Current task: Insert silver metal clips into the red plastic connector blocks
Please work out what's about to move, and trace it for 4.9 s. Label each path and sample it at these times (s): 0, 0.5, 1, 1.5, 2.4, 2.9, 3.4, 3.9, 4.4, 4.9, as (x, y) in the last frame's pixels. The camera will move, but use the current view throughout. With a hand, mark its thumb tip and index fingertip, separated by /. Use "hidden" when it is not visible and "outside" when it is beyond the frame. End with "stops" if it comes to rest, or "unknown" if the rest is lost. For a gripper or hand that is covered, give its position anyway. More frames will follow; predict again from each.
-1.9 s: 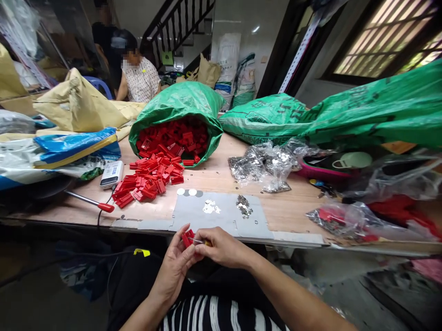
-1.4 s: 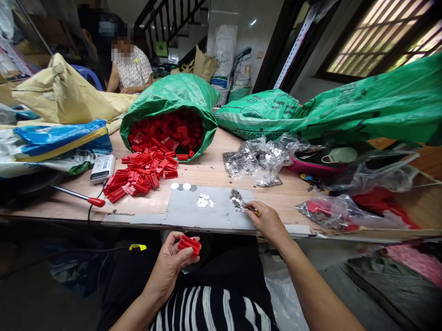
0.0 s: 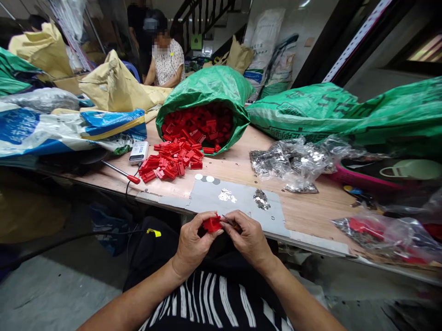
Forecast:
red plastic connector block: (212, 224) (214, 227) (214, 227) (216, 232) (216, 237) (212, 238) (208, 231) (207, 234) stops
small yellow-handled screwdriver: (231, 223) (231, 224) (238, 219) (233, 221) (230, 228) (228, 230) (256, 207) (239, 200) (241, 201) (243, 201)
left hand: (220, 230)/(217, 214) (220, 233)/(220, 217) (220, 233)/(219, 217) (222, 239)/(221, 222) (221, 243)/(222, 229) (218, 244)/(214, 229) (214, 234)/(208, 224) (214, 237)/(208, 227) stops
right hand: (223, 222)/(223, 223) (223, 225)/(222, 229) (227, 222)/(229, 224) (223, 224)/(228, 225) (222, 234)/(226, 232) (222, 238)/(223, 233) (244, 204)/(244, 205) (237, 200)/(234, 199) (236, 200)/(237, 202) (236, 200)/(237, 204)

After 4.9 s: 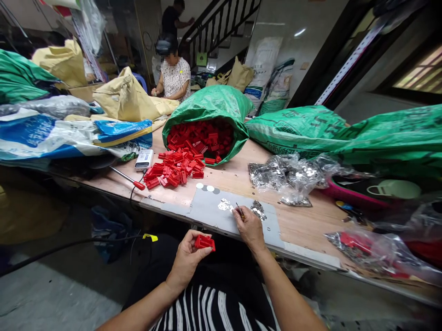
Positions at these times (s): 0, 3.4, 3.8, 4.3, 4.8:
small yellow-handled screwdriver: (240, 211) (245, 209) (244, 211) (250, 211) (236, 208)

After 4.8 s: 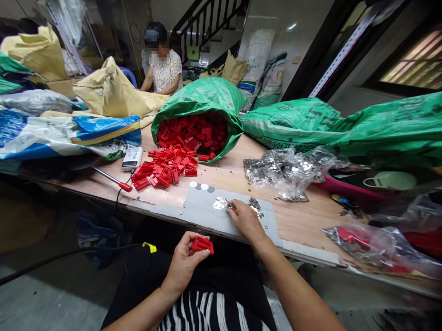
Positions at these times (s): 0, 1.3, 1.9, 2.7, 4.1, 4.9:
red plastic connector block: (203, 245) (205, 245) (199, 226) (203, 228) (197, 215) (198, 216)
small yellow-handled screwdriver: (232, 206) (224, 197) (227, 212) (225, 225) (209, 221) (208, 221)
left hand: (209, 249)/(204, 240) (211, 249)/(205, 240) (203, 232)/(198, 214) (205, 231)/(203, 212) (201, 220)/(204, 207) (201, 221)/(203, 209)
right hand: (230, 208)/(228, 207) (221, 201)/(222, 202) (215, 216)/(216, 215) (214, 227)/(218, 228) (211, 221)/(205, 219) (209, 220)/(205, 222)

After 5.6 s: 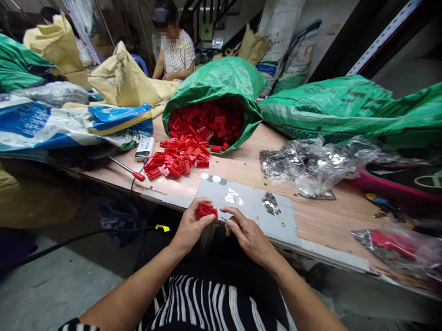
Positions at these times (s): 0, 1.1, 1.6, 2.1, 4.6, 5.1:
red plastic connector block: (207, 211) (212, 229) (214, 241) (224, 245) hidden hidden
small yellow-handled screwdriver: (229, 219) hidden (229, 247) (235, 252) hidden hidden
left hand: (214, 214)/(211, 204) (208, 219)/(215, 221) (215, 232)/(209, 239) (212, 236)/(206, 221) (182, 221)/(176, 215) (173, 233)/(172, 233)
right hand: (228, 220)/(220, 210) (222, 233)/(213, 222) (218, 247)/(215, 240) (225, 248)/(226, 247) unknown

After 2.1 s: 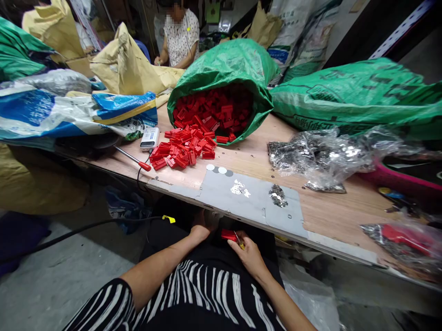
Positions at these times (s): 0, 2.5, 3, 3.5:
left hand: (217, 226)/(211, 212) (188, 211)/(182, 205) (179, 222)/(178, 222) (190, 217)/(190, 217)

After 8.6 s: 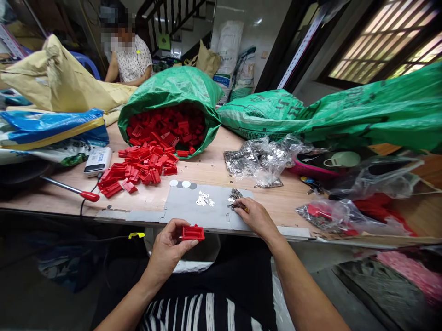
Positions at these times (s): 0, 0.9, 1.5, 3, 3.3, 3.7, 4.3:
small yellow-handled screwdriver: (240, 205) (249, 210) (257, 204) (205, 228) (219, 221) (211, 225) (212, 230)
red plastic connector block: (193, 234) (194, 237) (195, 236) (190, 233) (191, 232) (194, 238) (196, 243)
left hand: (197, 239)/(190, 227) (199, 243)/(192, 230) (198, 242)/(193, 226) (195, 236)/(193, 226) (193, 237)/(191, 227) (195, 242)/(198, 233) (200, 249)/(196, 237)
right hand: (237, 208)/(234, 206) (244, 212)/(242, 210) (254, 208)/(252, 209) (201, 229)/(195, 231) (208, 225)/(203, 224) (200, 232)/(207, 231) (205, 239)/(210, 236)

